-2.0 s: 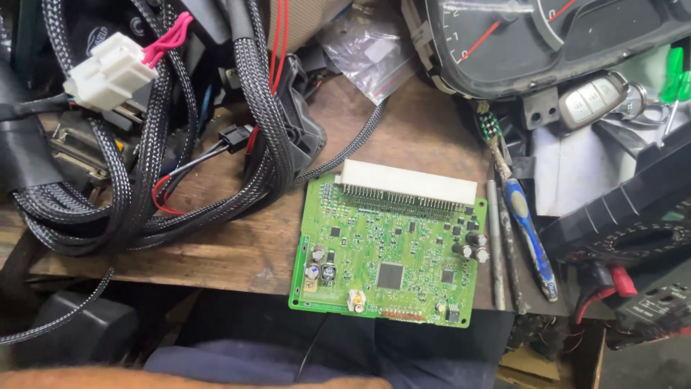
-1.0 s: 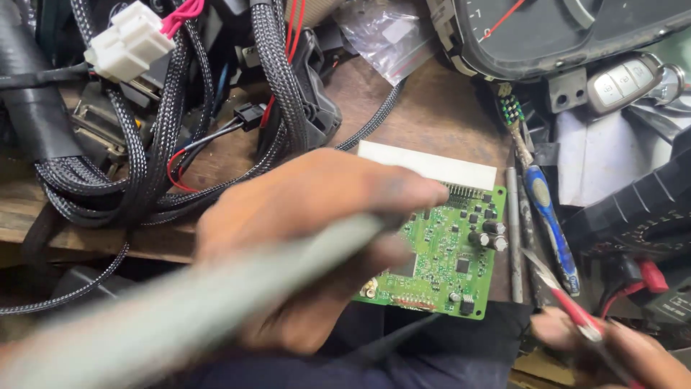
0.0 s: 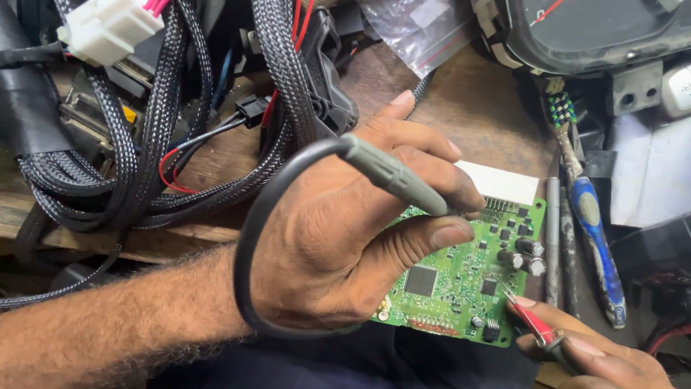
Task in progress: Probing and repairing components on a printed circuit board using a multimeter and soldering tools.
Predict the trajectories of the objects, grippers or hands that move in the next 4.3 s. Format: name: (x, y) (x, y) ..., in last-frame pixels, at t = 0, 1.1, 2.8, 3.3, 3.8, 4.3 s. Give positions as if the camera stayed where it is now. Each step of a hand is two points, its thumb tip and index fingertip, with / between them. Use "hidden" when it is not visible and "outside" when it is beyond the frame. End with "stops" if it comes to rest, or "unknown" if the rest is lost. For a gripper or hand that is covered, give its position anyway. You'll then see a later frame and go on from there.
grey multimeter probe with black lead: (397, 178) (543, 189) (611, 252) (613, 229) (595, 213) (614, 213)
red-tipped multimeter probe: (545, 333) (533, 339) (542, 340) (547, 335) (535, 332) (531, 336)
left hand: (460, 247)/(468, 207) (519, 237)/(537, 196) (540, 267)/(574, 229) (532, 232)/(568, 216) (551, 241)/(588, 206) (527, 235)/(599, 208)
right hand: (578, 341)/(531, 326) (567, 345)/(529, 336) (568, 348)/(524, 323) (573, 335)/(529, 321) (587, 371)/(541, 344) outside/(539, 346)

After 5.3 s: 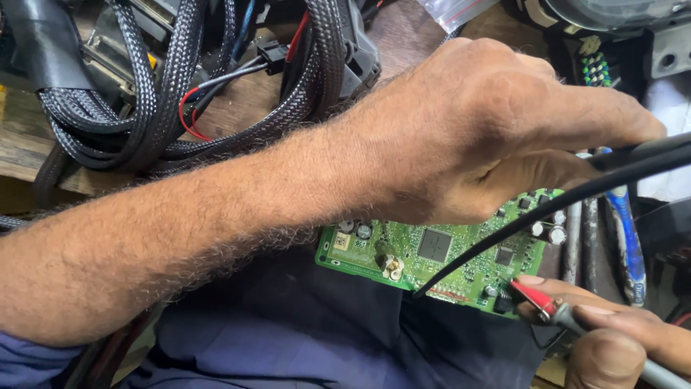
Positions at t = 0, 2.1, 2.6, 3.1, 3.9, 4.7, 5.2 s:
green circuit board with white connector: (443, 230) (443, 230) (443, 230) (443, 230) (443, 230) (429, 223) (445, 206)
grey multimeter probe with black lead: (642, 153) (639, 168) (638, 169) (640, 171) (419, 268) (299, 380) (351, 365)
red-tipped multimeter probe: (561, 313) hidden hidden (561, 310) (617, 330) (572, 331) (587, 323)
left hand: (565, 183)/(642, 153) (554, 197)/(628, 163) (554, 195)/(625, 164) (557, 196)/(632, 166) (486, 233)/(559, 192) (366, 366)/(350, 330) (419, 320)/(414, 288)

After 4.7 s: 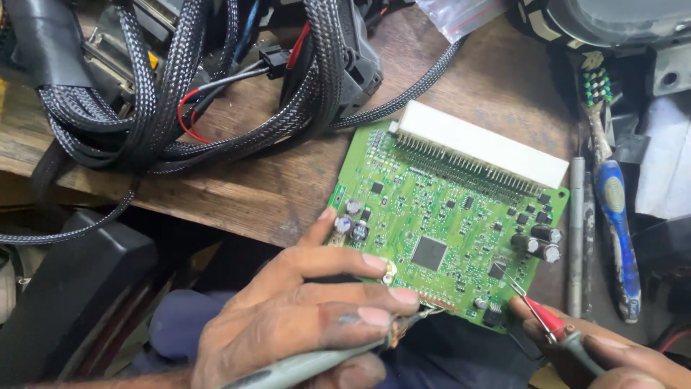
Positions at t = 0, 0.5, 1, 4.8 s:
green circuit board with white connector: (445, 218) (462, 202) (475, 204) (474, 195)
grey multimeter probe with black lead: (313, 364) (366, 353) (315, 315) (361, 318)
red-tipped multimeter probe: (567, 337) (582, 331) (634, 318) (565, 354)
left hand: (379, 356)/(368, 318) (433, 312)/(436, 279) (423, 295)/(421, 250) (401, 297)/(404, 262)
right hand: (578, 343)/(537, 317) (642, 321)/(583, 305) outside/(655, 296) (651, 315)/(623, 315)

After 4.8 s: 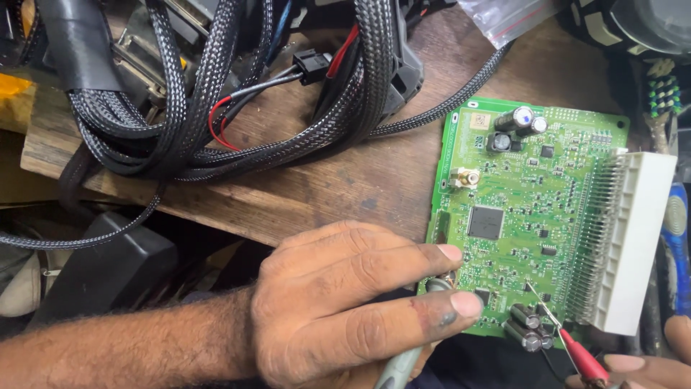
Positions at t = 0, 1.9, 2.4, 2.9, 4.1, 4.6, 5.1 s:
grey multimeter probe with black lead: (405, 359) (400, 352) (400, 354) (413, 355) (419, 356) (415, 356) (413, 356)
red-tipped multimeter probe: (585, 362) (576, 370) (564, 366) (545, 361) (536, 352) (529, 348) (529, 351)
left hand: (448, 333)/(460, 301) (446, 322)/(463, 292) (451, 338)/(465, 291) (461, 338)/(475, 289) (459, 333)/(483, 292) (457, 327)/(479, 289) (456, 321)/(480, 286)
right hand: (684, 328)/(651, 325) (653, 334)/(604, 357) unknown

